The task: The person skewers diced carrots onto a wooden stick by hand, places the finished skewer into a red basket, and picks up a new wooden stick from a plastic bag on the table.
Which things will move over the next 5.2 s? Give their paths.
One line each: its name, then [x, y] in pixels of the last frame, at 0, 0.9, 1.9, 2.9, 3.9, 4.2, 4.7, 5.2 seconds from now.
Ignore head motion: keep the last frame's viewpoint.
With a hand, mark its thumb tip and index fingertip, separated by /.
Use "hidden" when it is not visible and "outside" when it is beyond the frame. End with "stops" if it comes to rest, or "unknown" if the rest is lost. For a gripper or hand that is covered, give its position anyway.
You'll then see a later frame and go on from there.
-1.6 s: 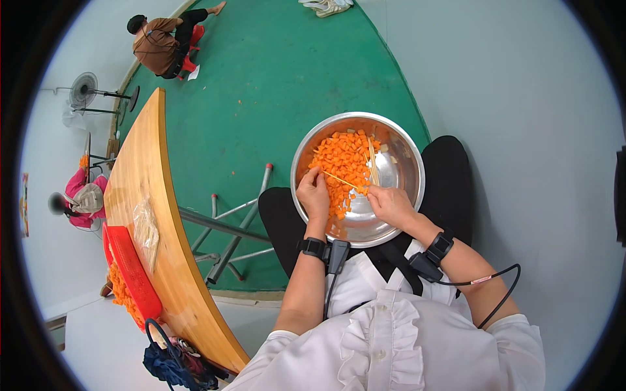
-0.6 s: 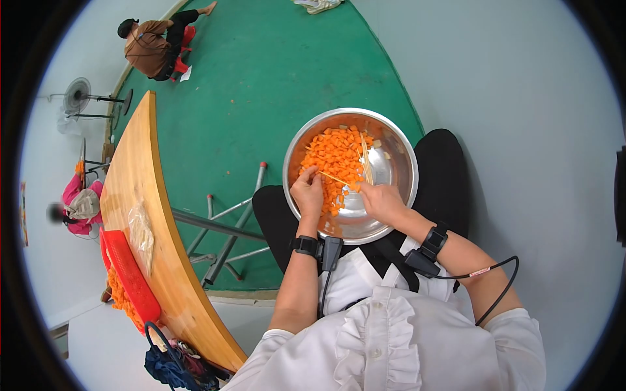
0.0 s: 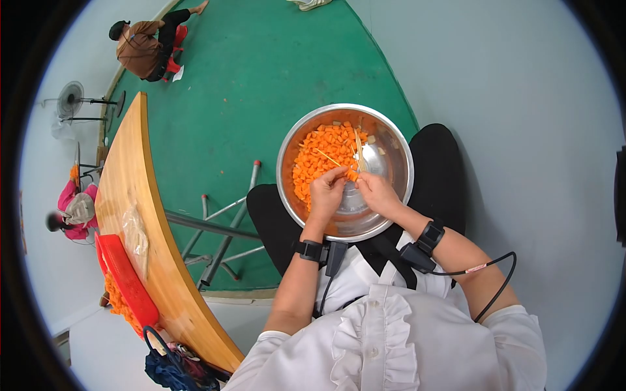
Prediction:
wooden skewer with carrot cubes: [338, 164] [344, 149] [330, 177] [334, 182] [334, 177] [335, 176] [332, 163] [340, 150]
left hand: [342, 178]/[345, 168] [334, 183]/[335, 177] [302, 167]/[299, 161] [308, 173]/[306, 166] [312, 176]/[310, 169] [321, 177]/[319, 169] [313, 168]/[314, 158] [310, 167]/[305, 157]
right hand: [359, 180]/[359, 186] [364, 170]/[361, 176] [356, 188]/[358, 193] [357, 195]/[355, 201] [359, 185]/[363, 188] [347, 181]/[351, 185] [351, 170]/[352, 175] [360, 164]/[364, 171]

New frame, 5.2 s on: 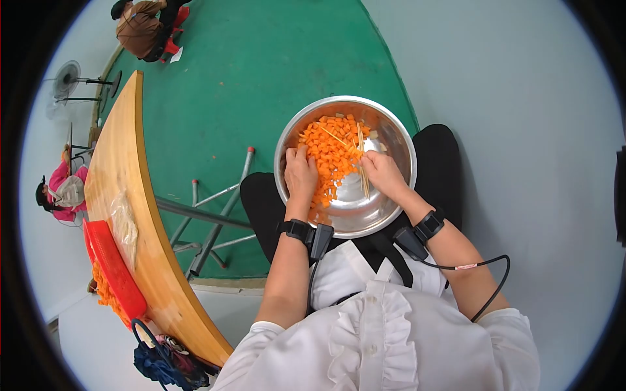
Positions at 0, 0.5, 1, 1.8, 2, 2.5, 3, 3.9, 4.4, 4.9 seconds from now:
wooden skewer with carrot cubes: [343, 143] [330, 159] [330, 160] [331, 162] [331, 165] [334, 163] [329, 161] [332, 163] [338, 140] [337, 150]
left hand: [310, 158]/[305, 147] [298, 152]/[296, 143] [301, 154]/[300, 146] [304, 156]/[303, 149] [305, 155]/[304, 146] [312, 157]/[312, 147] [298, 150]/[300, 149] [312, 155]/[313, 155] [302, 155]/[302, 152] [311, 163]/[309, 159]
right hand: [363, 158]/[365, 165] [357, 169]/[361, 174] [356, 171]/[360, 175] [356, 173]/[360, 176] [355, 175]/[353, 183] [350, 172]/[356, 176] [353, 173]/[357, 177] [350, 174]/[347, 180] [361, 159]/[358, 165] [360, 166]/[361, 173]

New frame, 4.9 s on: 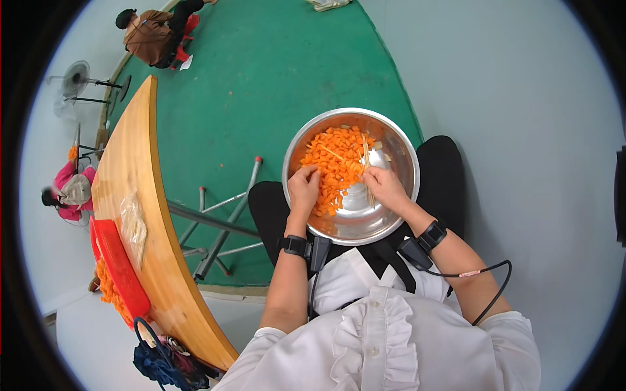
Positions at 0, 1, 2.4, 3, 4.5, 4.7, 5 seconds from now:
wooden skewer with carrot cubes: [343, 159] [336, 174] [339, 171] [344, 162] [335, 168] stops
left hand: [318, 172]/[316, 168] [309, 165]/[308, 158] [332, 174]/[333, 163] [312, 169]/[307, 160] [310, 159]/[308, 155] stops

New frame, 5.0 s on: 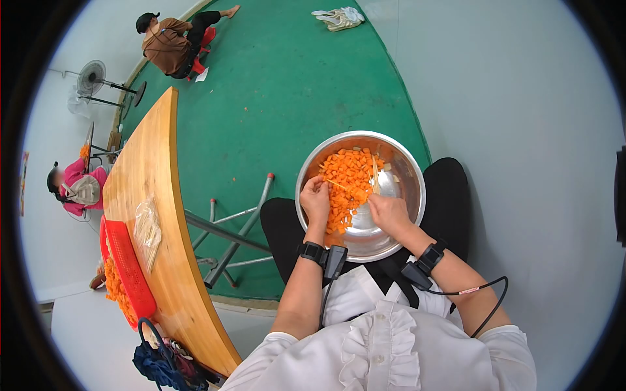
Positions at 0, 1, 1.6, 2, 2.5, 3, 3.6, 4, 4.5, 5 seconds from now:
wooden skewer with carrot cubes: [346, 190] [346, 194] [350, 189] [350, 190] [354, 175] [353, 178] [345, 189] stops
left hand: [325, 180]/[324, 177] [326, 184]/[326, 178] [329, 189]/[333, 180] [337, 194]/[342, 184] [338, 192]/[337, 185] [336, 186]/[334, 183] [321, 179]/[319, 174] [322, 180]/[321, 175] [326, 183]/[324, 177] [329, 184]/[327, 177]
right hand: [370, 203]/[375, 207] [367, 206]/[364, 214] [370, 202]/[373, 205] [368, 202]/[372, 204] [374, 194]/[377, 199] [373, 195]/[376, 201] [368, 203]/[372, 207] [369, 203]/[372, 207] [367, 208]/[366, 215] [367, 205]/[370, 211]

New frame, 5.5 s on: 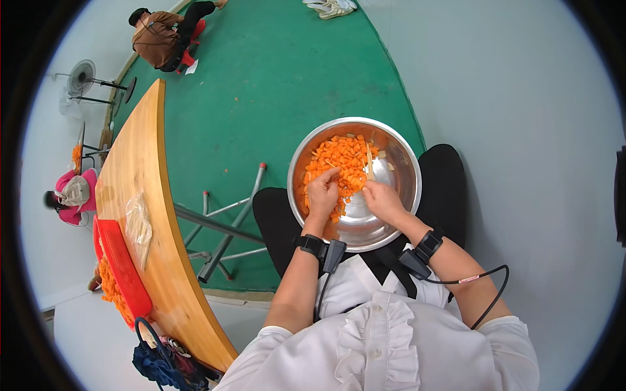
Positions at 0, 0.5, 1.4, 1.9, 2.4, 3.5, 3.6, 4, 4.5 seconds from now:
wooden skewer with carrot cubes: [345, 179] [352, 160] [349, 162] [340, 176] [340, 177] [341, 181] [339, 184] [344, 180] [344, 179]
left hand: [330, 182]/[336, 168] [326, 173]/[328, 163] [326, 173]/[321, 168] [315, 167]/[313, 162] [317, 168]/[315, 162] [318, 172]/[316, 165] [317, 172]/[315, 166] [326, 174]/[326, 165] [326, 177]/[330, 168]
right hand: [364, 189]/[368, 192] [371, 178]/[370, 182] [369, 180]/[370, 185] [363, 189]/[367, 194] [363, 191]/[367, 195] [359, 194]/[361, 194] [360, 196]/[358, 202] [360, 189]/[364, 193] [362, 191]/[367, 193]

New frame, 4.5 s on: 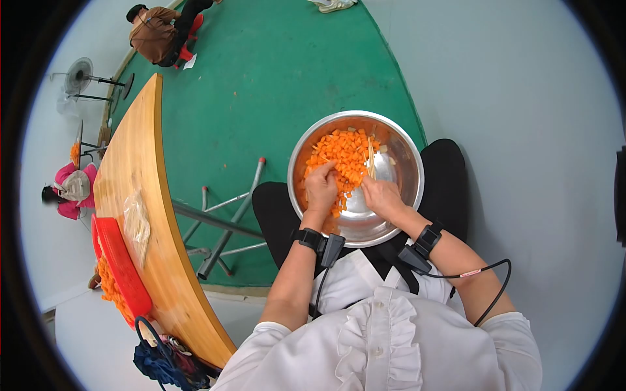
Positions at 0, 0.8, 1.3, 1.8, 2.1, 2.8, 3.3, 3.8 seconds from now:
wooden skewer with carrot cubes: [345, 173] [357, 149] [351, 156] [342, 173] stops
left hand: [327, 171]/[332, 162] [328, 170]/[324, 160] [315, 162]/[313, 157] [314, 161]/[313, 154] [315, 162]/[314, 153] [318, 163]/[319, 155] [318, 163]/[321, 155] [326, 170]/[328, 158]
right hand: [363, 185]/[368, 188] [374, 168]/[374, 173] [369, 175]/[371, 181] [365, 183]/[369, 188] [365, 184]/[368, 188] [362, 190]/[367, 192] [360, 189]/[362, 194] [360, 186]/[357, 192]

